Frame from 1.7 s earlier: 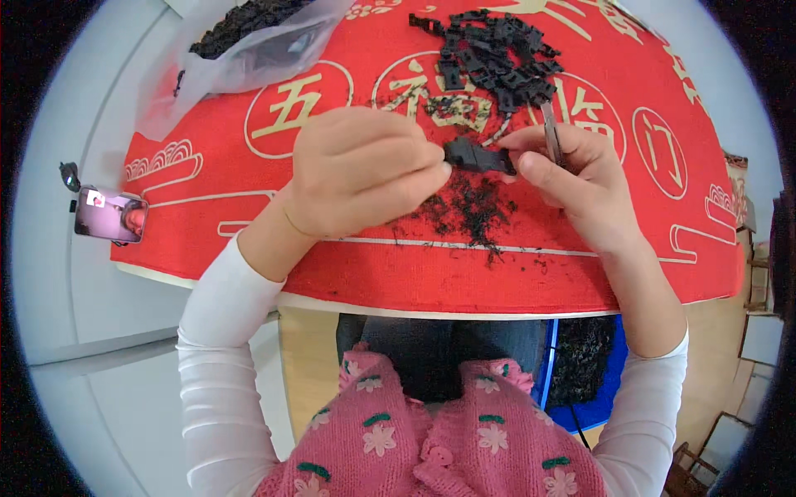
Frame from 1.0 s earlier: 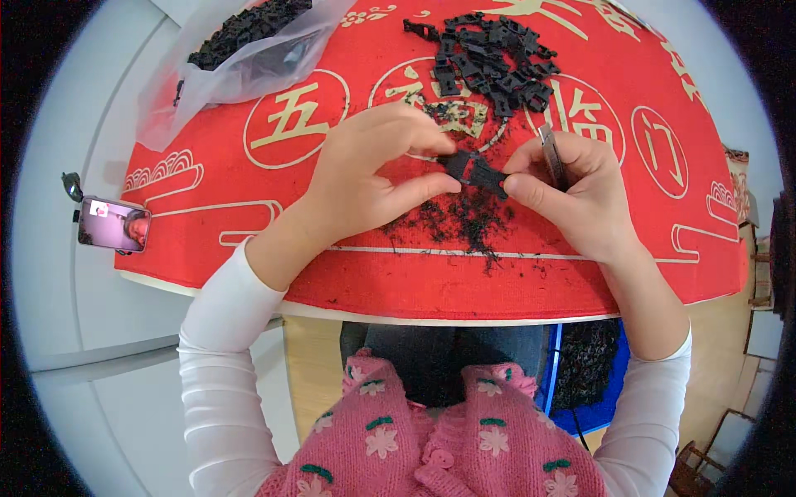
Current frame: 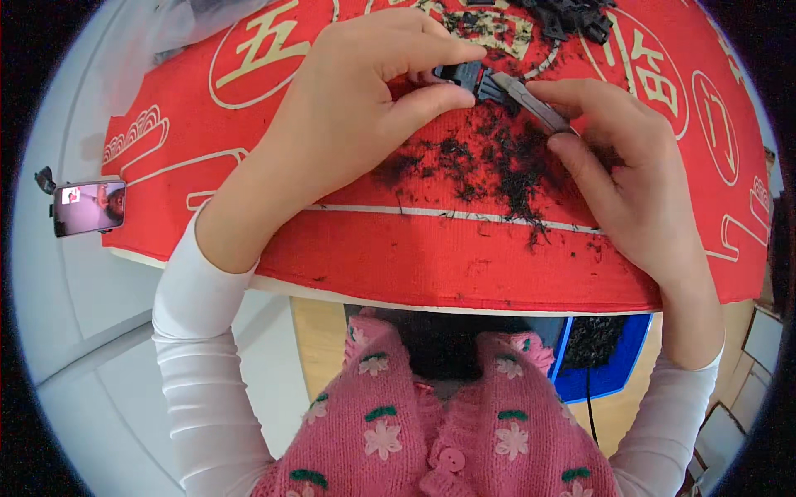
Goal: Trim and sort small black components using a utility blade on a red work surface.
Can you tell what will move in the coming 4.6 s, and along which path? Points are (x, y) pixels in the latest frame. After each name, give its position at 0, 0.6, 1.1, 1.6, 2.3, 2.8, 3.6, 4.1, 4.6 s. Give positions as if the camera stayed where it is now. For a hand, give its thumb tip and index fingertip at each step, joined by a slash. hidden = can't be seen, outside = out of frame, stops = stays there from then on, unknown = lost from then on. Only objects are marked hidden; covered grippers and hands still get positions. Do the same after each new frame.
silver utility knife: (537, 107) (531, 107) (526, 111) (525, 110) (532, 107) (511, 91) (533, 98) (535, 95) (536, 90)
right hand: (571, 142)/(530, 89) (566, 146)/(528, 99) (566, 154)/(524, 108) (562, 161)/(518, 111) (575, 157)/(533, 108) (569, 143)/(518, 99) (573, 128)/(526, 87) (576, 120)/(527, 79) (573, 103)/(525, 66)

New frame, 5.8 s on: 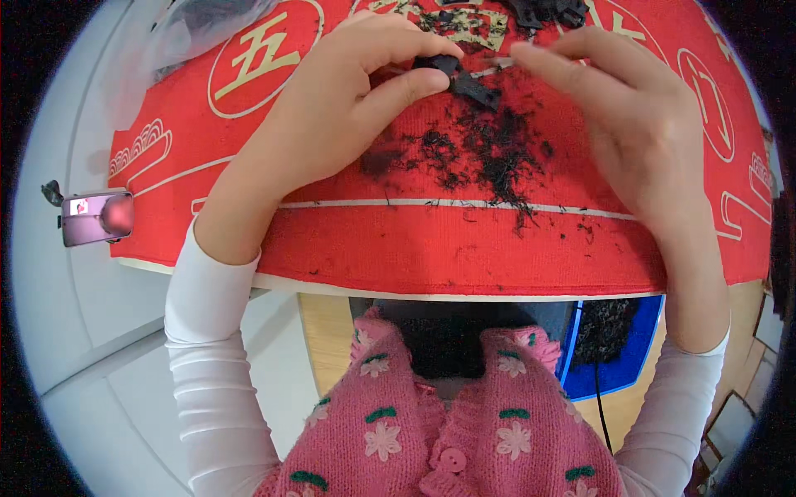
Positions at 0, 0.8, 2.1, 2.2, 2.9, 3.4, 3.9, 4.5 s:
small black plastic component: hidden (463, 103) (464, 106) (466, 109) (464, 80) (549, 71) (549, 98) (448, 19)
silver utility knife: (510, 63) (510, 88) (504, 97) (506, 99) (538, 69) (607, 49) (602, 77) (555, 59)
right hand: (570, 66)/(522, 41) (550, 97)/(510, 76) (548, 110)/(515, 92) (548, 109)/(514, 91) (562, 99)/(539, 65) (598, 85)/(595, 69) (596, 95)/(594, 76) (584, 107)/(551, 37)

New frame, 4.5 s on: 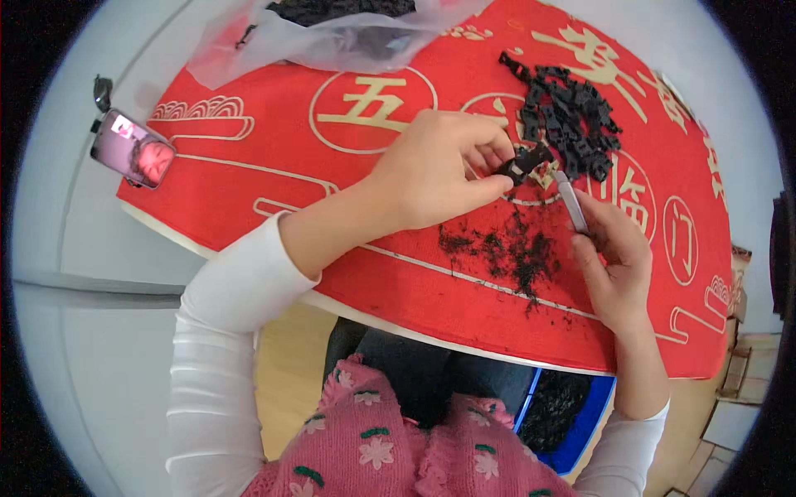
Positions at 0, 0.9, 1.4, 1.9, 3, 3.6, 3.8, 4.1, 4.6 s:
small black plastic component: (524, 163) (509, 190) (511, 193) stops
silver utility knife: (572, 205) (539, 219) (533, 216) (531, 209) hidden (530, 216) (531, 219) (522, 215) (519, 219)
left hand: (493, 186)/(498, 168) (482, 197)/(495, 185) (481, 190)/(490, 183) (487, 196)/(501, 183) (485, 193)/(497, 181) (483, 196)/(493, 185) (482, 197)/(490, 185) (485, 194)/(494, 181) (484, 201)/(498, 188)
right hand: (579, 239)/(576, 192) (560, 253)/(540, 217) (556, 247)/(534, 213) (556, 245)/(535, 215) unknown

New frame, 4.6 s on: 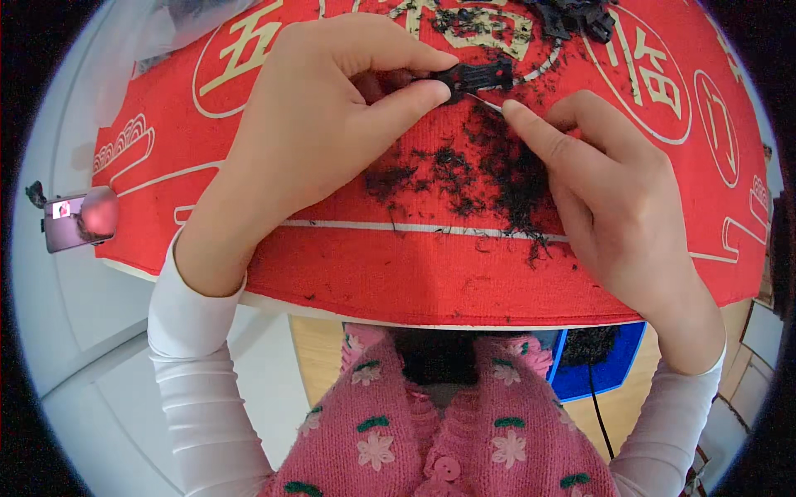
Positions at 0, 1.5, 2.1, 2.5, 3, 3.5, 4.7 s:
small black plastic component: (474, 78) (443, 8) (457, 57) (467, 57) stops
silver utility knife: (498, 109) (561, 43) (523, 88) (509, 89) (497, 87) (489, 89) (480, 86)
left hand: (431, 95)/(449, 71) (413, 53)/(416, 18) (409, 83)/(425, 60) (428, 72)/(436, 55) (430, 71)/(438, 54) (432, 71)/(438, 56) (426, 67)/(430, 65)
right hand: (571, 162)/(519, 117) (594, 93)/(564, 31) (567, 126)/(523, 82) (555, 128)/(509, 84) (551, 134)/(501, 94) (551, 139)/(501, 99) (542, 141)/(497, 96)

